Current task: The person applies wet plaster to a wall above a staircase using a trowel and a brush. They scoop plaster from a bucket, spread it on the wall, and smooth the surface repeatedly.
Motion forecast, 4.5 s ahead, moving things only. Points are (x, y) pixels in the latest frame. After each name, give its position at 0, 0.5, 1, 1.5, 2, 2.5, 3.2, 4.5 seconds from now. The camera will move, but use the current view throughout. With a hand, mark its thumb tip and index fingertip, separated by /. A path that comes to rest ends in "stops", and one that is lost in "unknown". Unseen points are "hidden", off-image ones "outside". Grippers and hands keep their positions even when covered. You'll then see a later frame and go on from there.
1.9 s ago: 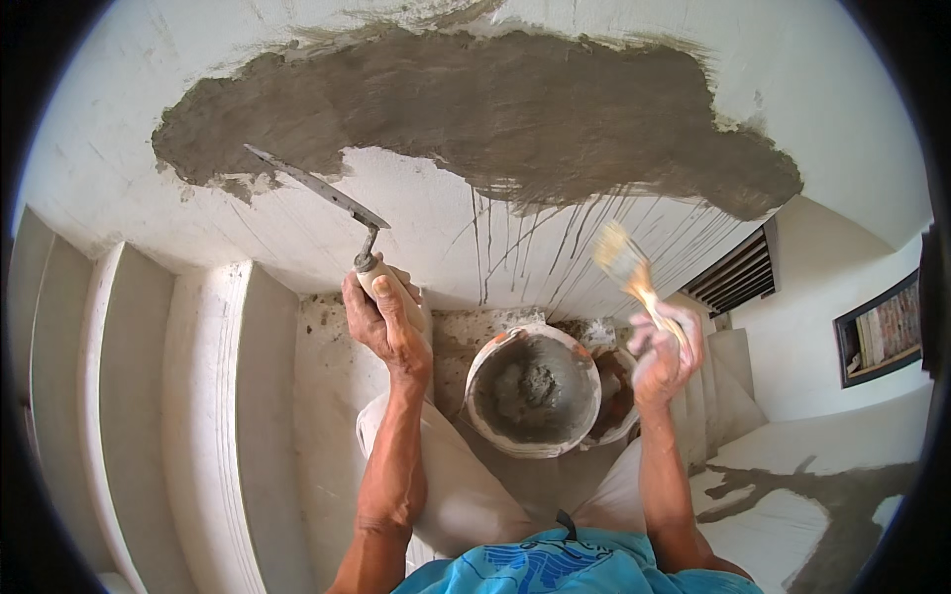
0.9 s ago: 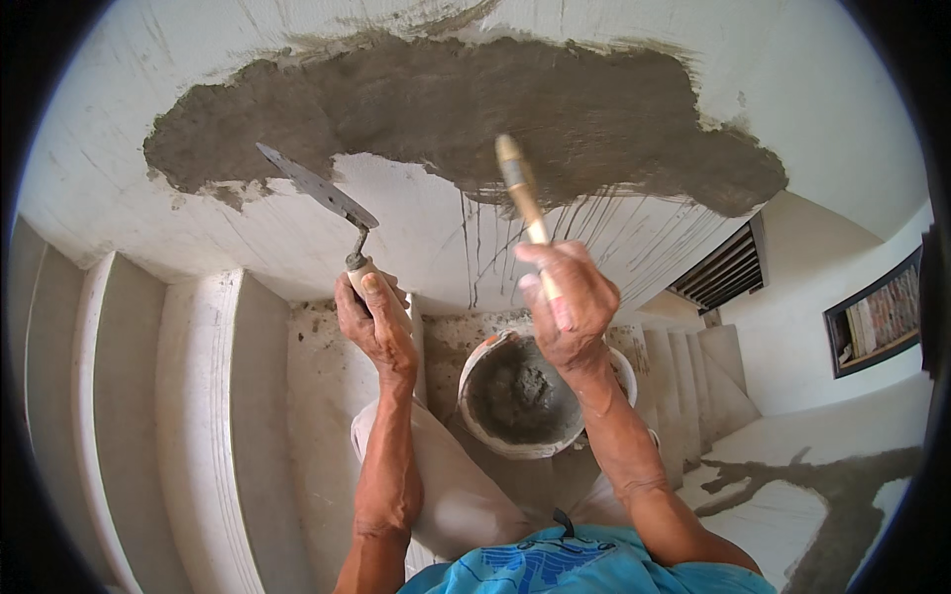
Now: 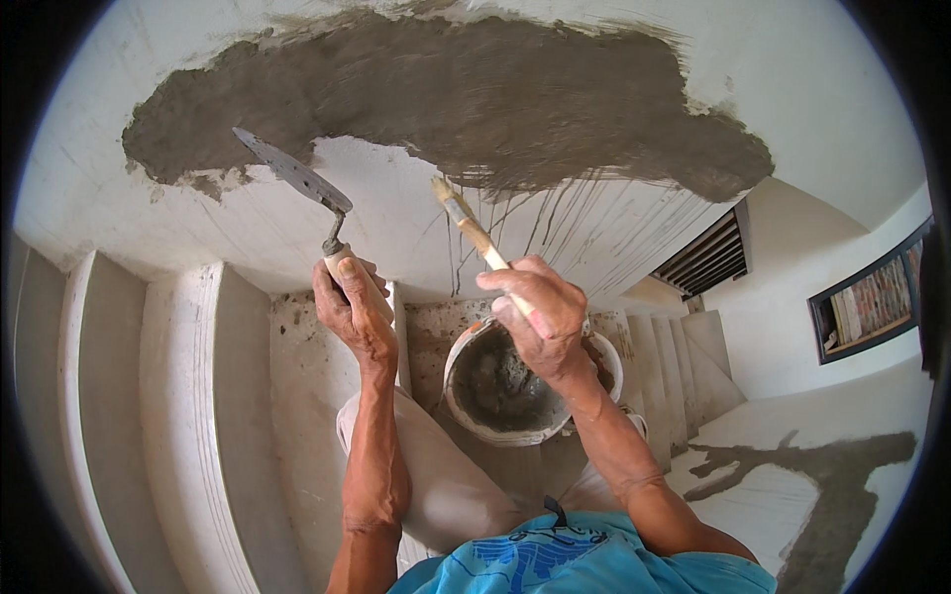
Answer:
pointed metal trowel with wooden handle: (322, 192) (317, 191) (311, 192) (303, 194) (297, 195) (265, 211) (254, 220) (239, 237)
paintbrush with wooden handle: (480, 239) (643, 201) (506, 229) (573, 215) (584, 217) (476, 237) (426, 135) (249, 142)
left hand: (343, 260)/(352, 252) (339, 261)/(348, 251) (333, 260)/(342, 250) (328, 261)/(338, 251) (320, 261)/(335, 253) (297, 268)/(316, 257) (285, 270)/(307, 262) (272, 279)/(297, 270)
right hand: (501, 298)/(491, 279) (634, 241)/(632, 227) (520, 268)/(511, 256) (563, 259)/(560, 247) (586, 254)/(582, 244) (499, 283)/(489, 271) (452, 187)/(442, 172) (289, 204)/(282, 207)

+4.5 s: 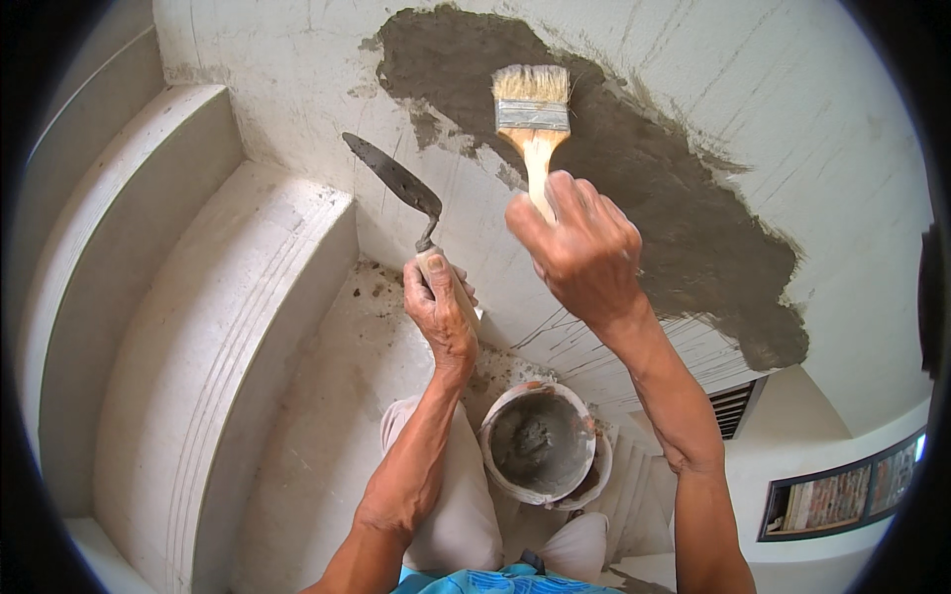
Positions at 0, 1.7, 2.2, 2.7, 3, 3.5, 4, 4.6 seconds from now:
pointed metal trowel with wooden handle: (418, 196) (392, 201) stops
paintbrush with wooden handle: (535, 143) (487, 151) (450, 145) (436, 148) (420, 132) (429, 122) (494, 79) (558, 105)
left hand: (434, 256)/(448, 261) (413, 255)/(428, 259) stops
right hand: (531, 216)/(530, 215) (501, 215)/(515, 223) (467, 196)/(483, 206) (461, 207)/(476, 214) (443, 190)/(457, 195) (457, 177)/(478, 188) (517, 160)/(537, 170) (566, 179)/(577, 191)

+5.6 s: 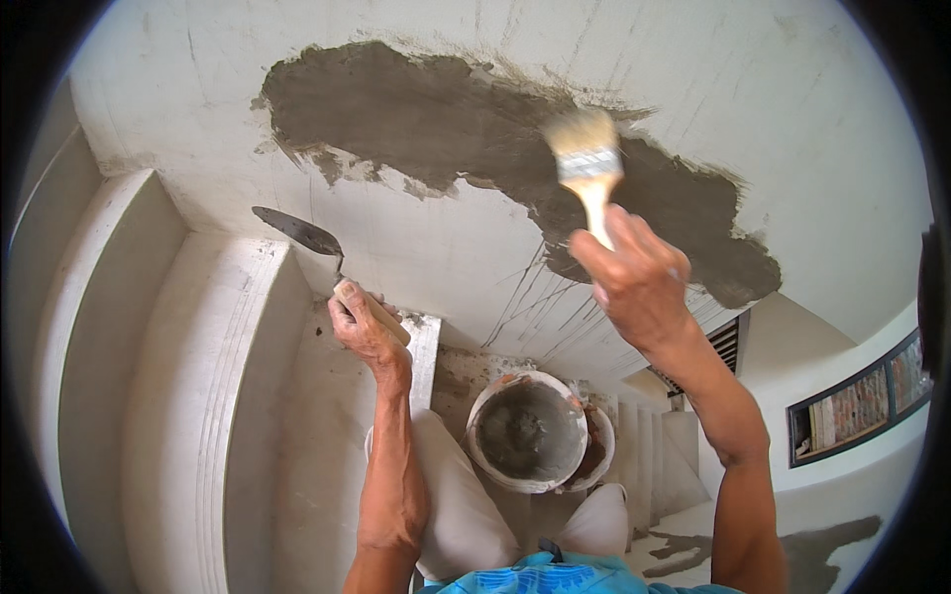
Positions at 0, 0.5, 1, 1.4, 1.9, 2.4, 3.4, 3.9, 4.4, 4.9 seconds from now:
pointed metal trowel with wooden handle: (319, 242) (325, 240) (331, 234) (362, 234) (334, 238) (346, 237) stops
paintbrush with wooden handle: (591, 183) (615, 194) (640, 381) (641, 444) (570, 449) (590, 455) (698, 317) (754, 255) (587, 189) (715, 235)
right hand: (605, 252)/(601, 257) (628, 267)/(622, 266) (655, 412)/(651, 397) (645, 432)/(638, 434) (555, 473)/(562, 472) (582, 460)/(581, 464) (726, 352)/(716, 342) (754, 290)/(752, 278) (594, 244)/(594, 228) (692, 260)/(700, 250)

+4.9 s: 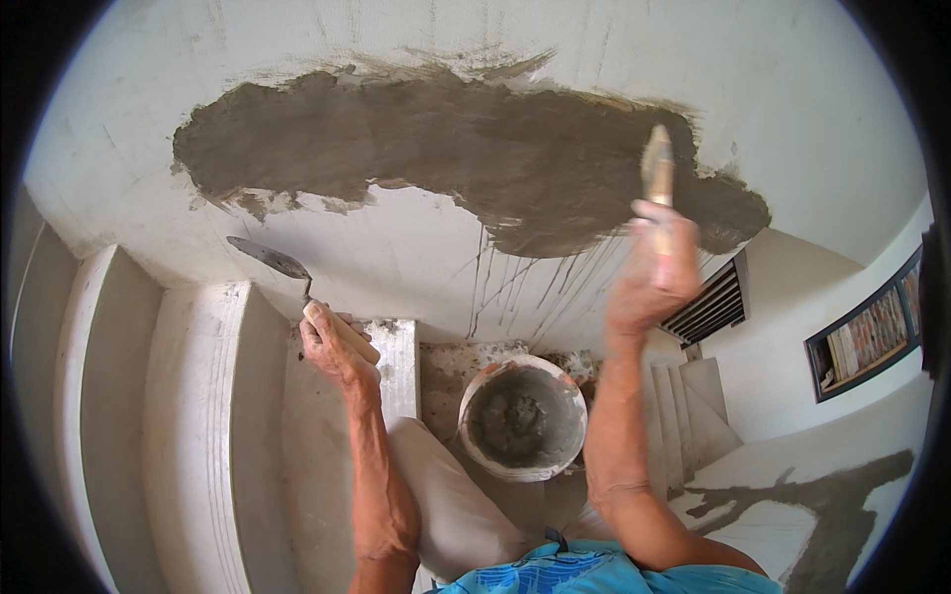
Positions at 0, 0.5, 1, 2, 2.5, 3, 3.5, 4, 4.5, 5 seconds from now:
pointed metal trowel with wooden handle: (291, 267) (287, 268) (287, 267) (289, 269) (282, 277) (281, 278) (280, 280) (273, 287) (276, 284) (279, 280)
paintbrush with wooden handle: (660, 184) (607, 143) (357, 174) (426, 83) (289, 223) (354, 151) (250, 163) (276, 225) (634, 182) (461, 275)
right hand: (639, 218)/(644, 206) (626, 185)/(615, 174) (385, 226)/(367, 224) (444, 141)/(424, 133) (329, 260)/(310, 260) (368, 218)/(348, 210) (275, 172)/(268, 176) (306, 269)/(289, 266) (610, 232)/(607, 223) (476, 318)/(470, 312)

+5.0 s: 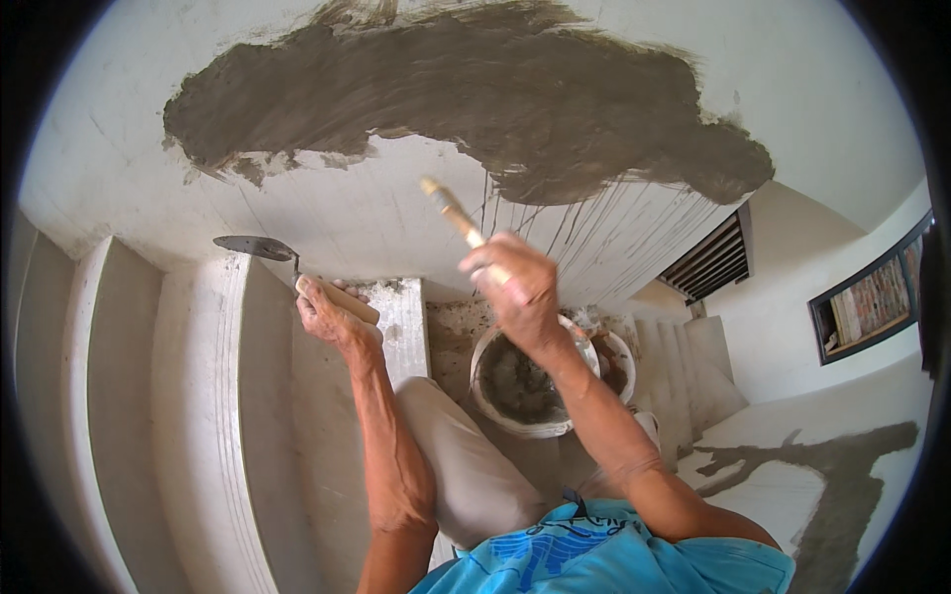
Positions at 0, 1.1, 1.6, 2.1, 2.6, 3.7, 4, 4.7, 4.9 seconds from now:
pointed metal trowel with wooden handle: (275, 249) (276, 248) (274, 248) (272, 244) (391, 236) (410, 213) (372, 219) (614, 257) (606, 305)
paintbrush with wooden handle: (462, 224) (662, 158) (374, 183) (616, 193) (482, 220) (436, 255) (403, 258) (394, 250) (421, 257)
left hand: (306, 278)/(318, 282) (307, 279)/(322, 282) (305, 278)/(325, 284) (319, 265)/(329, 271) (461, 265)/(466, 255) (463, 275)/(461, 249) (452, 269)/(436, 239) (425, 264)/(427, 241) (457, 266)/(457, 261)
right hand: (480, 267)/(474, 261) (635, 198)/(631, 189) (405, 236)/(395, 234) (620, 244)/(611, 238) (537, 242)/(519, 225) (477, 278)/(463, 252) (458, 307)/(467, 264) (577, 362)/(561, 317) (614, 394)/(600, 369)

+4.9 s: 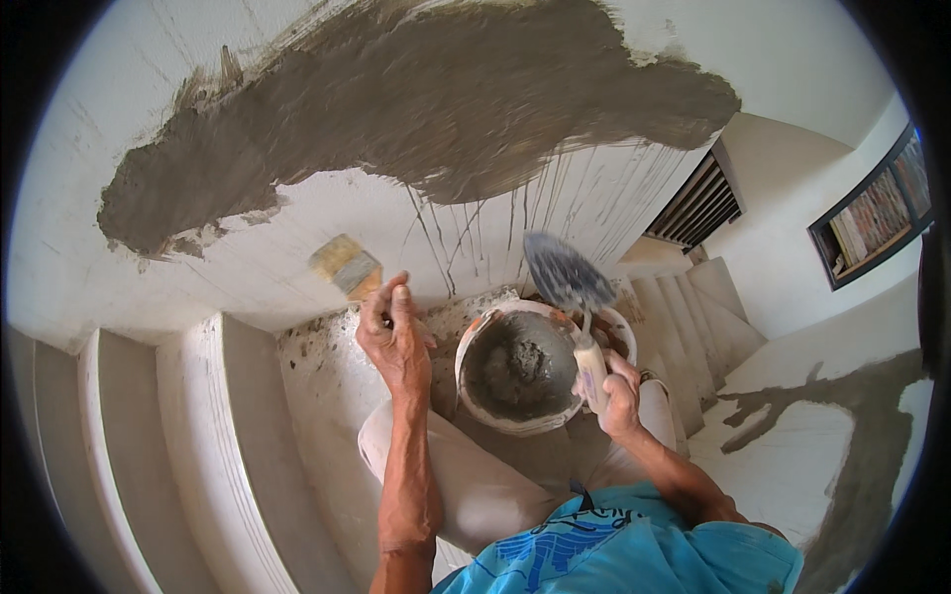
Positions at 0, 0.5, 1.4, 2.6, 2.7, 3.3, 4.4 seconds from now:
pointed metal trowel with wooden handle: (576, 288) (561, 344) (542, 372) (543, 365) (545, 366) (537, 367) (557, 340)
paintbrush with wooden handle: (367, 285) (435, 300) (424, 296) (421, 293) (422, 294) (420, 294) (400, 303)
left hand: (403, 287)/(406, 279) (452, 324)/(446, 317) (444, 320)/(438, 319) (445, 319)/(435, 313) (445, 318)/(435, 313) (443, 318)/(435, 313) (416, 322)/(411, 320)
right hand: (600, 383)/(583, 356) (610, 395)/(597, 378) (571, 339)/(575, 339) (545, 351)/(550, 350) (547, 351)/(552, 350) (545, 352)/(545, 349) (598, 346)/(594, 347)

